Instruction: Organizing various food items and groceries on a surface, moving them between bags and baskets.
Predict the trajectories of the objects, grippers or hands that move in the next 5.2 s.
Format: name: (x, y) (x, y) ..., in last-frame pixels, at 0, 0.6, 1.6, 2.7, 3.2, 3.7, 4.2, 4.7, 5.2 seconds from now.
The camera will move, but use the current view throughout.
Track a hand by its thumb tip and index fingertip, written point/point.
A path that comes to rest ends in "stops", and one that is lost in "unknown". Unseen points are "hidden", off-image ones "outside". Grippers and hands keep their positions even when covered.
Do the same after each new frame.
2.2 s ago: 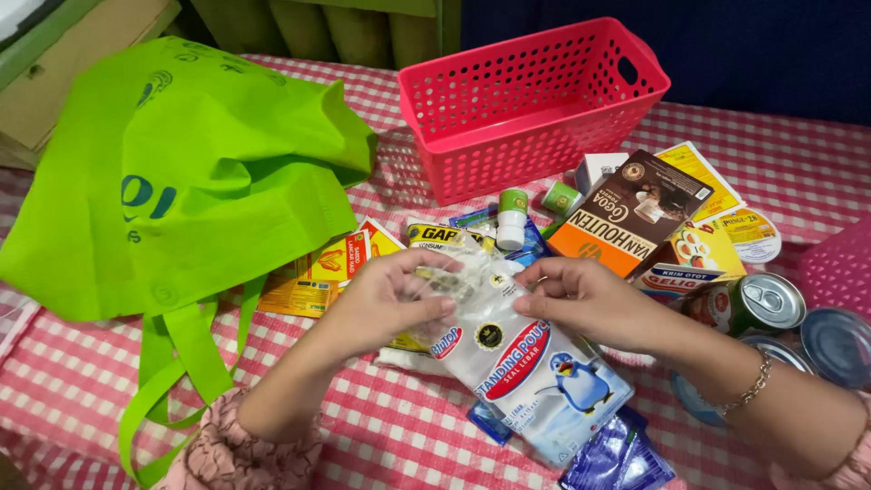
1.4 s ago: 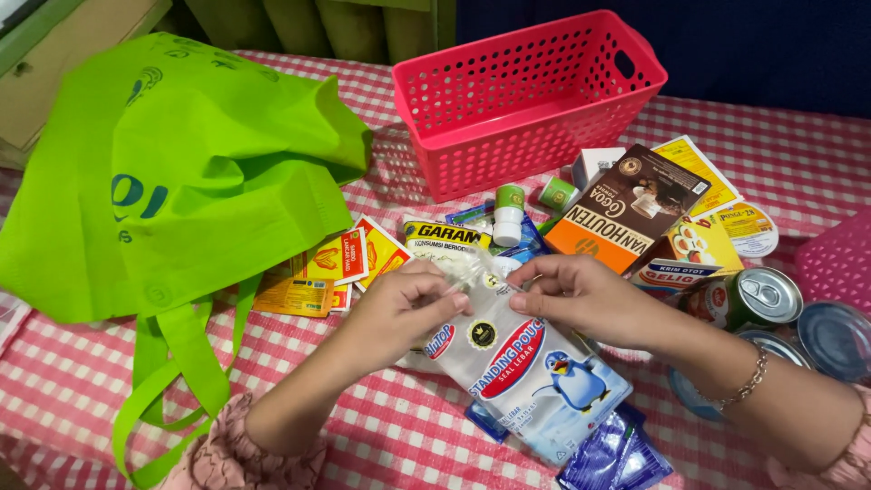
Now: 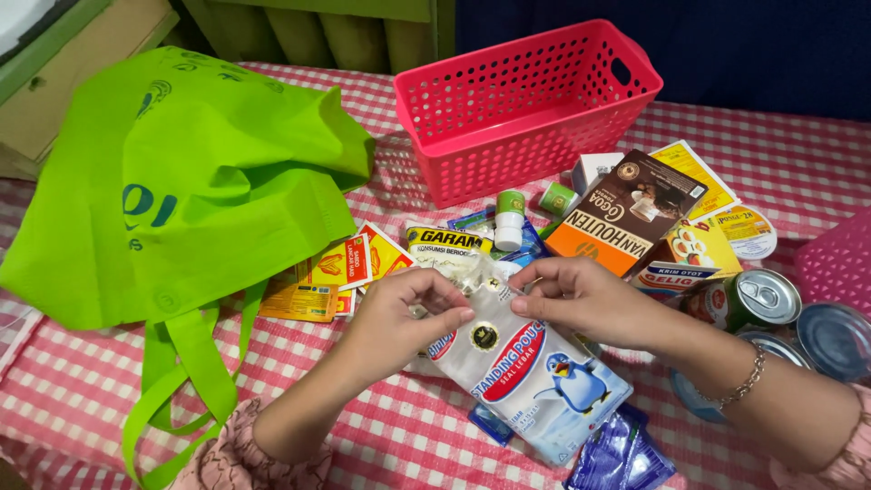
clear standing pouch pack with penguin print: (521, 354) (522, 354) (554, 340) (659, 374) (645, 378) (646, 384) (655, 381) (647, 377) (686, 392)
left hand: (468, 317)/(462, 309) (474, 318)/(470, 297) (480, 322)/(487, 275) (640, 319)/(651, 270) (638, 313)/(622, 296) (653, 315)/(647, 302) (672, 316)/(664, 300) (626, 306)/(619, 293) (660, 332)/(645, 295)
right hand: (519, 306)/(509, 299) (520, 302)/(510, 297) (622, 342)/(603, 290) (733, 313)/(733, 312) (713, 328)/(725, 320) (689, 338)/(689, 305) (684, 321)/(688, 300) (674, 317)/(678, 309) (704, 332)/(705, 320)

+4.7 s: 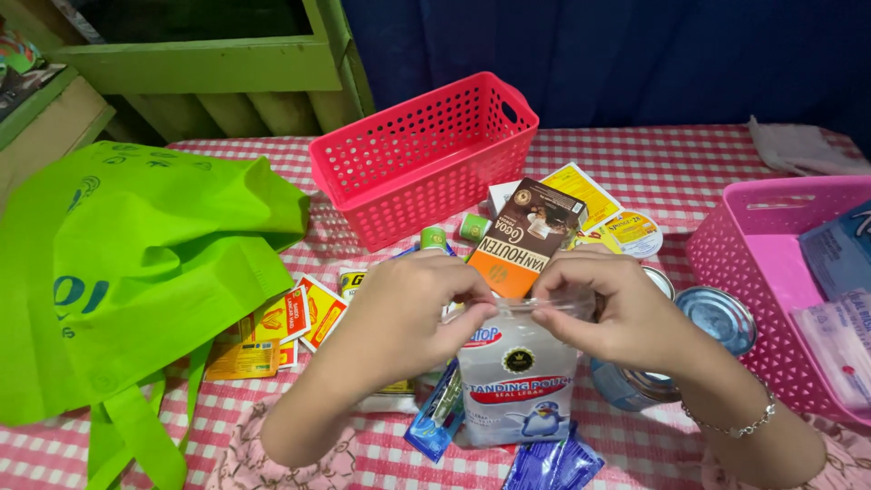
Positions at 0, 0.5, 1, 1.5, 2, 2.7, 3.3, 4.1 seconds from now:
clear standing pouch pack with penguin print: (517, 373) (535, 379) (535, 379) (533, 378) (515, 378) (503, 384) (517, 391) (516, 355)
left hand: (484, 315)/(479, 305) (501, 332)/(486, 304) (497, 322)/(487, 314) (505, 338)/(492, 324) (498, 332)/(487, 321) (495, 345)/(486, 340) (505, 341)/(500, 333) (491, 379)/(471, 204)
right hand: (540, 317)/(543, 310) (554, 326)/(554, 316) (545, 327)/(543, 318) (545, 322)/(556, 315) (561, 310)/(555, 302) (537, 336)/(549, 337) (543, 332)/(550, 333) (538, 364)/(524, 302)

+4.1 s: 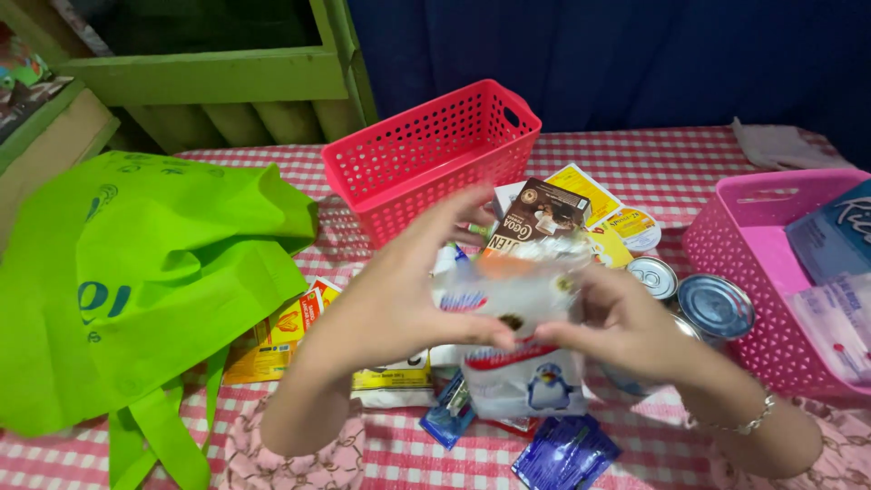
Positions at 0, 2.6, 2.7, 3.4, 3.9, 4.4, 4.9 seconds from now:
clear standing pouch pack with penguin print: (521, 340) hidden (870, 288) (870, 288) (870, 288) (870, 288) hidden
yellow and white Garam Kapal salt bag: (389, 373) (389, 373) (389, 373) (389, 373) (421, 337) (402, 336) (468, 329)
small white plastic bottle: hidden (483, 305) (483, 305) (483, 305) (483, 305) (491, 318) (375, 340)
left hand: (510, 343)/(487, 188) (435, 274)/(430, 240) (419, 272)/(416, 241) (406, 268)/(396, 240) (426, 312)/(392, 284) (403, 358)/(335, 348) (384, 310)/(342, 243)

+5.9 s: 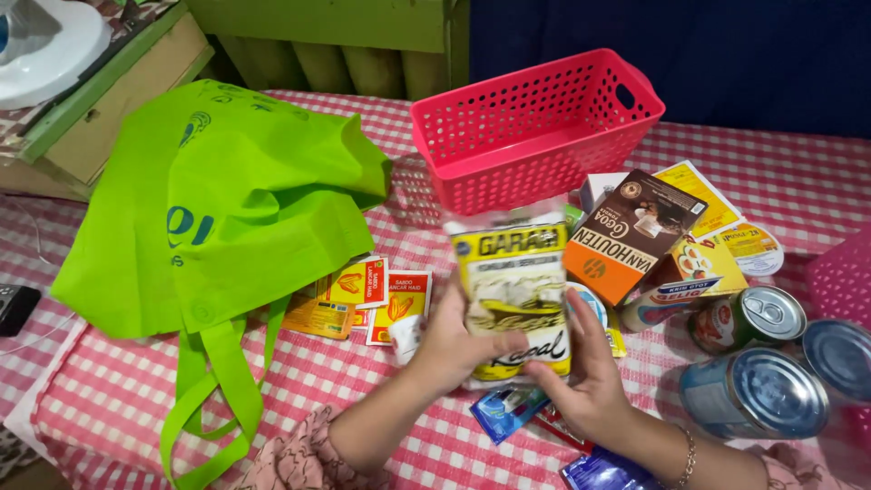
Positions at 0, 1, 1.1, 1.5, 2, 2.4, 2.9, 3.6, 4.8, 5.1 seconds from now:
yellow and white Garam Kapal salt bag: (512, 297) (523, 301) (525, 301) (513, 309) (526, 319) (524, 319) (557, 309) (524, 284) stops
left hand: (519, 326)/(497, 275) (527, 348)/(511, 279) (529, 353)/(512, 280) (490, 285)/(501, 273) (525, 338)/(504, 259) (523, 323)/(508, 271) (538, 403)/(527, 272) (520, 383)/(499, 256) (519, 383)/(500, 262) (516, 389)/(503, 274)
right hand: (533, 371)/(573, 291) (549, 379)/(578, 296) (553, 369)/(577, 295) (542, 367)/(563, 297) (545, 366)/(566, 303) (527, 383)/(567, 297) (544, 378)/(597, 300) (544, 371)/(583, 289) (542, 373)/(580, 285) (535, 371)/(576, 286)

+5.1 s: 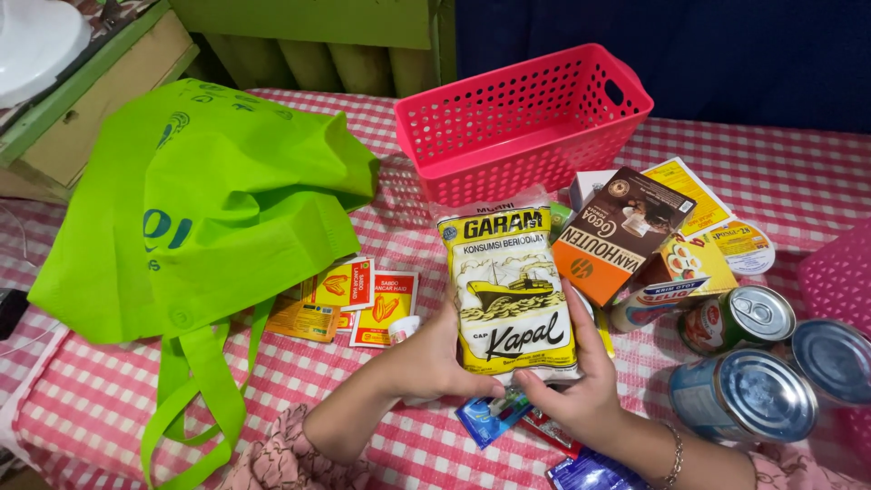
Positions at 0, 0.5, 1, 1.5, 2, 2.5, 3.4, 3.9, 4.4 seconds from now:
yellow and white Garam Kapal salt bag: (509, 290) (508, 290) (508, 292) (505, 288) (505, 291) (512, 293) (516, 325) (501, 338) (498, 324)
left hand: (500, 392)/(487, 274) (504, 384)/(485, 272) (509, 399)/(486, 271) (511, 374)/(493, 280) (505, 383)/(492, 271) (512, 363)/(499, 281) (503, 340)/(505, 316) (476, 303)/(495, 301) (467, 308)/(471, 279)
right hand: (520, 373)/(561, 285) (516, 378)/(562, 283) (517, 379)/(562, 288) (551, 381)/(563, 292) (547, 377)/(559, 297) (529, 374)/(560, 293) (534, 372)/(539, 310) (527, 376)/(517, 328) (515, 383)/(521, 317)

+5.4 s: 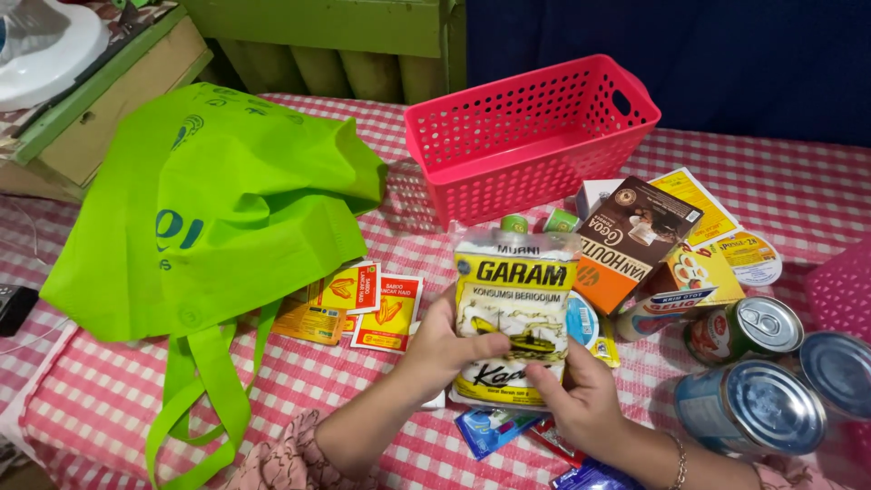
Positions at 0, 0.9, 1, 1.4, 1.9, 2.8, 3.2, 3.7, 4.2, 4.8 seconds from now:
yellow and white Garam Kapal salt bag: (512, 321) (513, 298) (515, 298) (502, 307) (498, 310) (555, 292) (558, 301) (561, 301) (538, 304) (552, 302)
left hand: (504, 341)/(497, 284) (430, 276)/(488, 264) (438, 277)/(489, 266) (426, 283)/(473, 254) (440, 304)/(419, 249) (540, 378)/(441, 269) (550, 383)/(490, 269) (541, 386)/(473, 269) (497, 321)/(516, 327) (538, 373)/(471, 268)
right hand: (535, 370)/(526, 336) (546, 360)/(558, 299) (549, 358)/(559, 299) (529, 380)/(569, 302) (532, 378)/(587, 299) (557, 379)/(642, 289) (554, 370)/(602, 290) (574, 371)/(595, 301) (551, 356)/(581, 293) (559, 361)/(622, 289)

